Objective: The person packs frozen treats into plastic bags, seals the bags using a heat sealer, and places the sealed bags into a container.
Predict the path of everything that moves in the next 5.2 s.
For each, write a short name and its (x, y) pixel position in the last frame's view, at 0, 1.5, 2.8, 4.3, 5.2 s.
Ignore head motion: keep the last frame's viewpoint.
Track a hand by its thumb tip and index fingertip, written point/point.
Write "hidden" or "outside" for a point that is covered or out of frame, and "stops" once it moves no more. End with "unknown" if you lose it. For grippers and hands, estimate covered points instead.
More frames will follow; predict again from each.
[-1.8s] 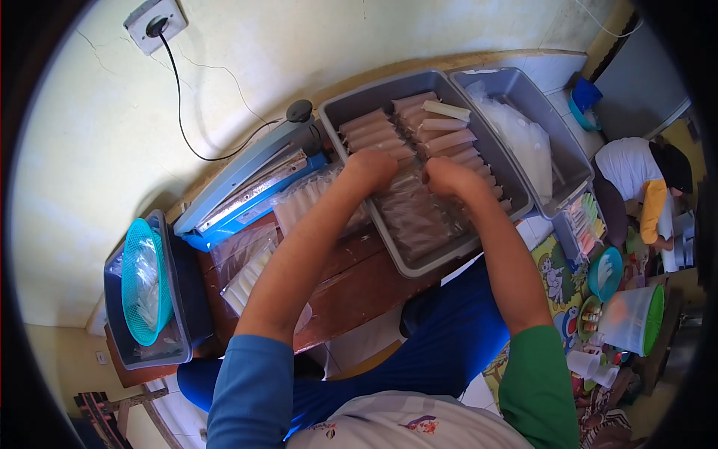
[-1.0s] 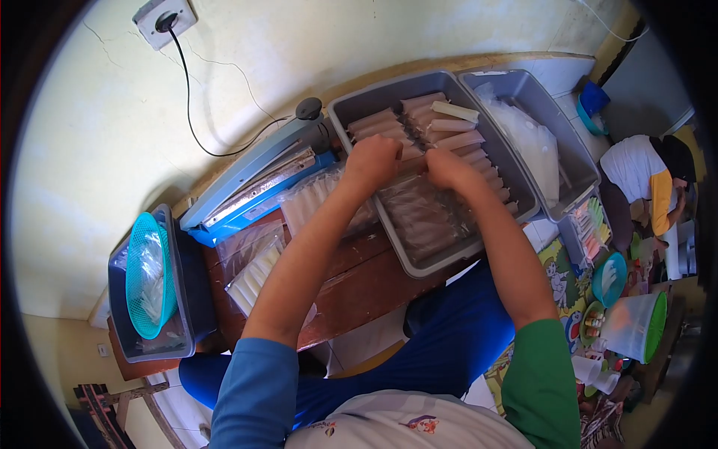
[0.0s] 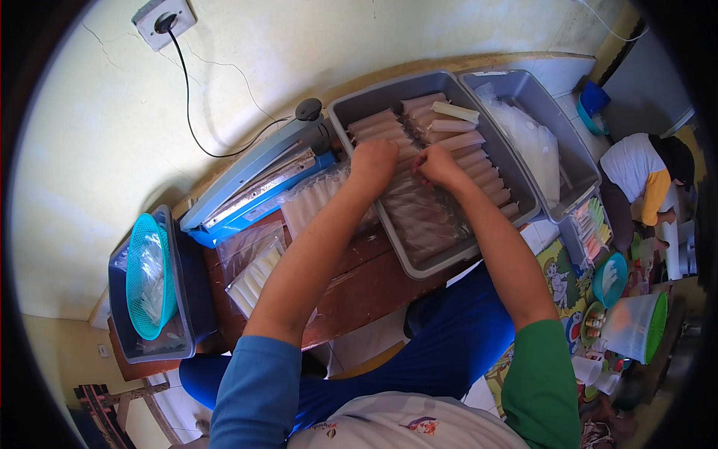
pale yellow ice pop: hidden hidden hidden (348, 191) (312, 320)
clear plastic bag of pale yellow ice pops: (255, 281) (255, 281) (255, 281) (255, 281) (252, 296)
left hand: (386, 159)/(387, 154) (391, 160)/(386, 156) (382, 162)/(383, 161) (358, 221)/(346, 200) (287, 316)/(280, 301)
right hand: (421, 170)/(414, 172) (423, 146)/(434, 147) (419, 184)/(414, 180) (338, 199)/(341, 178) (331, 336)/(307, 308)

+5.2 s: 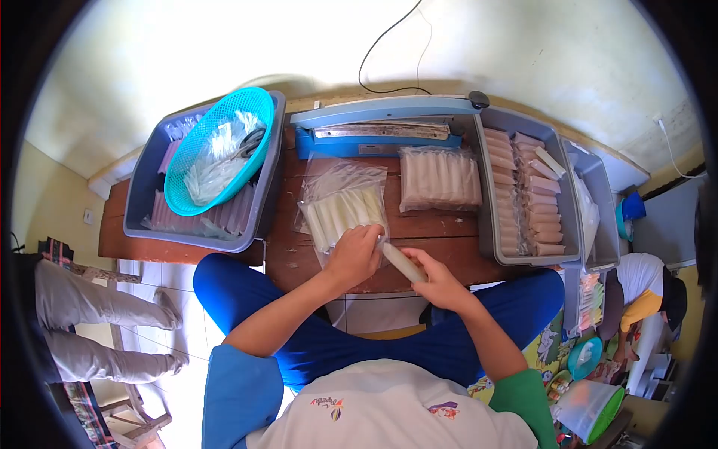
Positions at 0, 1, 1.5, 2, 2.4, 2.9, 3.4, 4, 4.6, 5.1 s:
pale yellow ice pop: (403, 263) (391, 255) (391, 233) (388, 221) (385, 220) (384, 216) hidden hidden hidden hidden
left hand: (375, 250)/(380, 234) (383, 247)/(382, 244) (386, 248)/(386, 243) (390, 242)/(396, 227) (392, 245)/(393, 242) (394, 252)/(395, 248) (387, 248)/(389, 234) (372, 237)/(376, 219) (371, 236)/(371, 210) (366, 233)/(369, 211)
right hand: (415, 283)/(403, 250) (384, 267)/(385, 263) (388, 262)/(388, 258) (391, 270)/(388, 259) (392, 267)/(393, 261) (396, 250)/(397, 233) (393, 241)/(391, 219) (390, 231)/(386, 214) (388, 228)/(380, 206) (381, 231)/(376, 213)

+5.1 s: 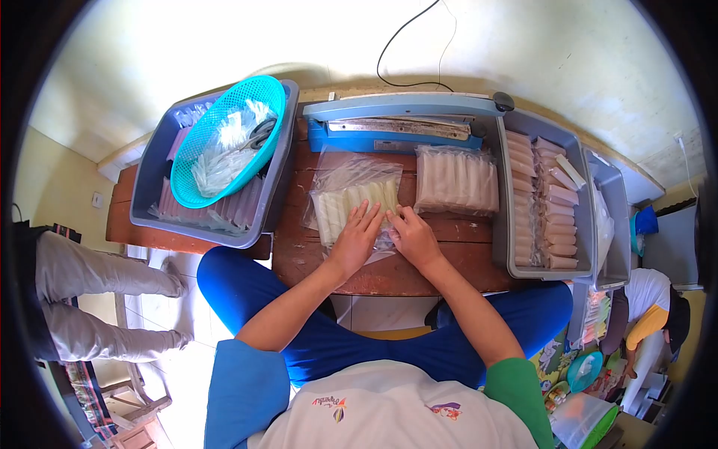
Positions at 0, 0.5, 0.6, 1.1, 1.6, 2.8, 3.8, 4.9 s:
clear plastic bag of pale yellow ice pops: (357, 209) (360, 214) (358, 214) (359, 216) (359, 214) (396, 232) (392, 228) (391, 229)
left hand: (377, 233)/(381, 211) (344, 275)/(338, 243) (341, 276)/(327, 245) (327, 261)/(324, 254) (325, 264)/(329, 256) (341, 222)/(340, 221) (339, 215)/(341, 210) (338, 214)/(341, 210)
right hand: (392, 232)/(388, 213) (408, 257)/(406, 249) (409, 256)/(409, 251) (412, 260)/(406, 249) (411, 250)/(406, 242) (456, 225)/(452, 223) (445, 219)/(441, 222) (442, 231)/(437, 222)

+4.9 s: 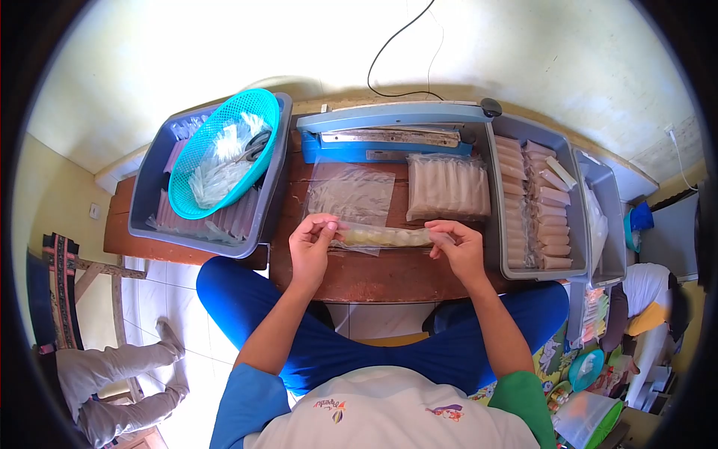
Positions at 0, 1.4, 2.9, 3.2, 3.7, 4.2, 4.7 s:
clear plastic bag of pale yellow ice pops: (384, 236) (387, 237) (386, 237) (387, 239) (389, 240) (415, 197) (418, 174)
left hand: (332, 222)/(336, 219) (352, 243)/(353, 232) (341, 230)/(345, 225) (341, 231)/(346, 227) (339, 206)/(345, 207) (375, 151)/(380, 155) (385, 131)/(384, 131)
right hand: (434, 236)/(430, 228) (433, 240)/(432, 224) (437, 231)/(433, 225) (439, 231)/(435, 226) (448, 214)/(441, 218) (463, 171)/(460, 176) (463, 149)/(460, 150)

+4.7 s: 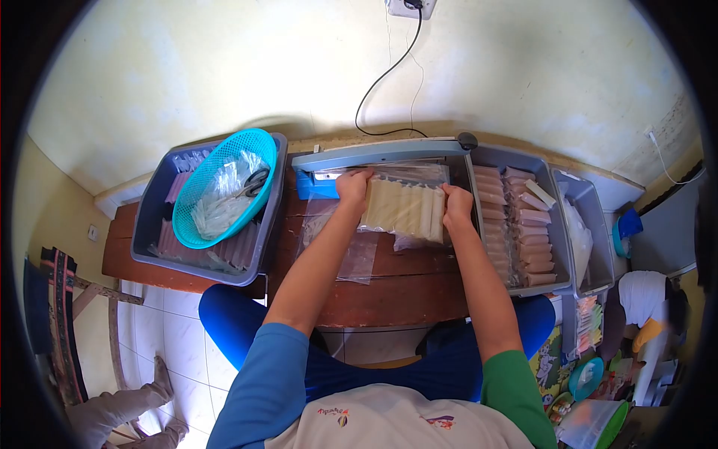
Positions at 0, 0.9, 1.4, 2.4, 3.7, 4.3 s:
left hand: (372, 168)/(371, 168) (361, 164)/(355, 168) (362, 164)/(357, 170) (349, 171)/(344, 179) (373, 206)/(380, 200) (375, 207)/(379, 201)
right hand: (444, 181)/(442, 182) (436, 171)/(440, 173) (435, 174)/(439, 174) (434, 173)/(423, 164) (437, 174)/(428, 163) (390, 127)/(385, 123)

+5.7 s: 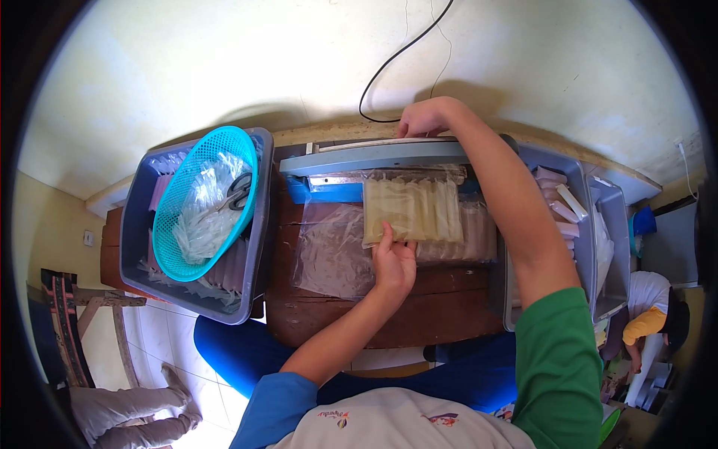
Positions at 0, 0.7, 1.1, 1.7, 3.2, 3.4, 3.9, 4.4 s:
right hand: (406, 143)/(401, 145) (447, 146)/(438, 151) (452, 143)/(445, 145) (459, 140)/(448, 145) (483, 181)/(493, 148) (483, 184)/(491, 152) (486, 190)/(488, 156) (488, 190)/(488, 155)

